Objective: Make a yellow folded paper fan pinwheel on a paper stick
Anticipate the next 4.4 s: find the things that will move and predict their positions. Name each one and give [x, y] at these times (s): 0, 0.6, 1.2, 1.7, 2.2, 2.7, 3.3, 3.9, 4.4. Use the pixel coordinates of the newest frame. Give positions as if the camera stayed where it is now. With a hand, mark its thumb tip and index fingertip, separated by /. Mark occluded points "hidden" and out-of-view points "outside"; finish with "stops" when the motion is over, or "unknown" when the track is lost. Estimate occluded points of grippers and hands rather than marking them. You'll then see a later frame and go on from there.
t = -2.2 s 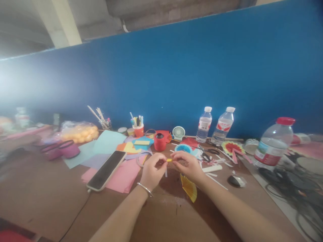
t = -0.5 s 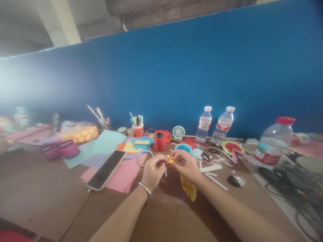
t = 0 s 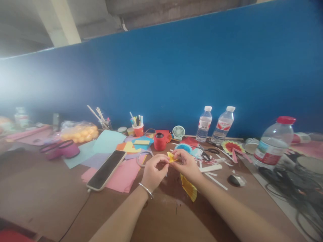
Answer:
small yellow pleated paper fan: [171, 158] [170, 157] [169, 160] [169, 159] [168, 158] [170, 162] [169, 162] [168, 163] [170, 165]
left hand: [167, 165]/[170, 164] [166, 162]/[166, 161] [169, 164]/[169, 158] [167, 162]/[168, 162] [164, 160]/[164, 158] [168, 163]/[168, 162] [167, 160]/[165, 158] [171, 167]/[171, 162] [170, 165]/[170, 164]
right hand: [172, 163]/[176, 161] [174, 160]/[175, 160] [175, 160]/[175, 161] [174, 163]/[173, 163] [175, 160]/[176, 154] [172, 163]/[171, 155] [172, 161]/[172, 163] [173, 163]/[179, 166] [172, 164]/[179, 166]

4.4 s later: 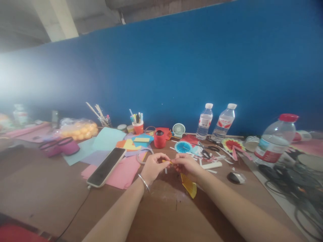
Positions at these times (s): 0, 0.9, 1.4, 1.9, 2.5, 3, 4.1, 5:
small yellow pleated paper fan: [170, 162] [168, 162] [169, 162] [170, 161] [168, 157] [168, 154] [171, 158] [172, 160]
left hand: [170, 163]/[170, 161] [171, 165]/[170, 161] [168, 162]/[167, 161] [169, 162]/[168, 162] [165, 159]/[164, 158] [163, 155]/[167, 154] [169, 160]/[168, 160] [168, 158]/[168, 158]
right hand: [172, 161]/[179, 163] [172, 161]/[179, 164] [169, 166]/[170, 162] [170, 163]/[171, 161] [170, 161]/[169, 156] [174, 156]/[174, 156] [175, 156]/[174, 156] [177, 158]/[174, 155]

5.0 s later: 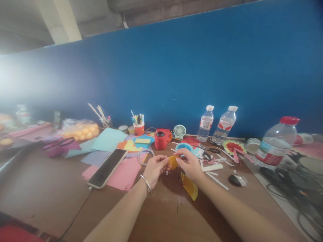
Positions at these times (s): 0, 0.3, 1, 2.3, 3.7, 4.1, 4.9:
small yellow pleated paper fan: [173, 161] [171, 160] [177, 150] [183, 149] [180, 149] [181, 152] [177, 159]
wide yellow pleated paper fan: [190, 187] [190, 187] [190, 187] [180, 195] [168, 163] [163, 158] [162, 158]
left hand: [169, 159]/[169, 159] [166, 157]/[166, 157] [171, 163]/[169, 159] [177, 192]/[185, 185] [169, 161]/[165, 154] [162, 155]/[159, 150] [166, 158]/[161, 149]
right hand: [179, 159]/[175, 157] [178, 157]/[174, 156] [179, 152]/[179, 152] [184, 150]/[185, 144] [182, 152]/[184, 144] [182, 156]/[185, 153] [177, 156]/[174, 151]

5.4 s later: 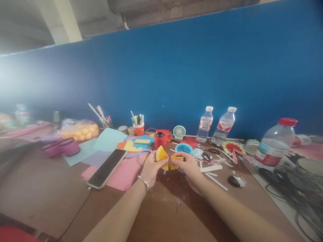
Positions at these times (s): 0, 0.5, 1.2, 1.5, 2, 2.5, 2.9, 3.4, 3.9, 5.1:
small yellow pleated paper fan: [175, 162] [174, 163] [173, 163] [174, 164] [173, 164] [173, 164] [174, 165] [173, 165] [179, 159] [180, 155]
right hand: [173, 160]/[173, 158] [173, 160]/[173, 159] [172, 159]/[173, 159] [173, 159]/[174, 159] [172, 159]/[173, 159] [172, 160]/[173, 160] [171, 161]/[173, 160] [171, 161]/[173, 160] [178, 155]/[179, 154] [175, 159]/[179, 151]

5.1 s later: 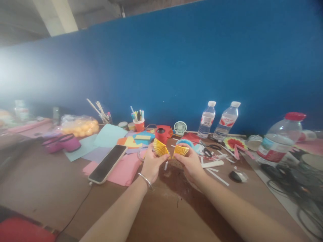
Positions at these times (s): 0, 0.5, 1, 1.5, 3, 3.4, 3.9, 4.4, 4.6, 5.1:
left hand: [169, 155]/[161, 144] [169, 155]/[162, 145] [169, 155]/[162, 145] [169, 156]/[162, 145] [170, 157]/[163, 146] [171, 157]/[162, 143] [172, 158]/[162, 143] [172, 158]/[166, 148] [172, 158]/[166, 149] [173, 160]/[167, 151]
right hand: [176, 155]/[180, 147] [175, 155]/[180, 147] [175, 155]/[180, 147] [175, 155]/[180, 148] [174, 157]/[177, 149] [175, 155]/[177, 149] [175, 155]/[176, 151] [175, 154]/[175, 151] [175, 155]/[174, 152] [173, 159]/[174, 158]

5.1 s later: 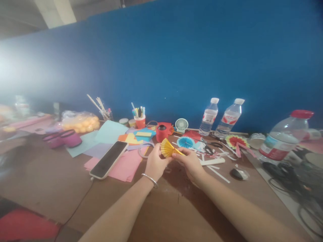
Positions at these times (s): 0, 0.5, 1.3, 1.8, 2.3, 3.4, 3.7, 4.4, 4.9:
small yellow pleated paper fan: [179, 153] [175, 155] [176, 155] [177, 162] [176, 159] [176, 156] stops
wide yellow pleated paper fan: [167, 149] [167, 149] [167, 149] [171, 153] [171, 153] [172, 156] [171, 156] [172, 157] [171, 152]
left hand: [174, 157]/[168, 148] [172, 158]/[169, 149] [173, 157]/[168, 148] [177, 164]/[173, 152] [175, 157]/[170, 145] [171, 159]/[173, 153] [172, 159]/[173, 154] [173, 158]/[175, 156] [176, 159]/[170, 144]
right hand: [174, 155]/[175, 154] [173, 155]/[171, 155] [179, 150]/[174, 147] [177, 161]/[173, 148] [176, 156]/[175, 153] [177, 158]/[177, 155] [177, 157]/[172, 155] [178, 157]/[173, 157] [177, 156]/[174, 151]

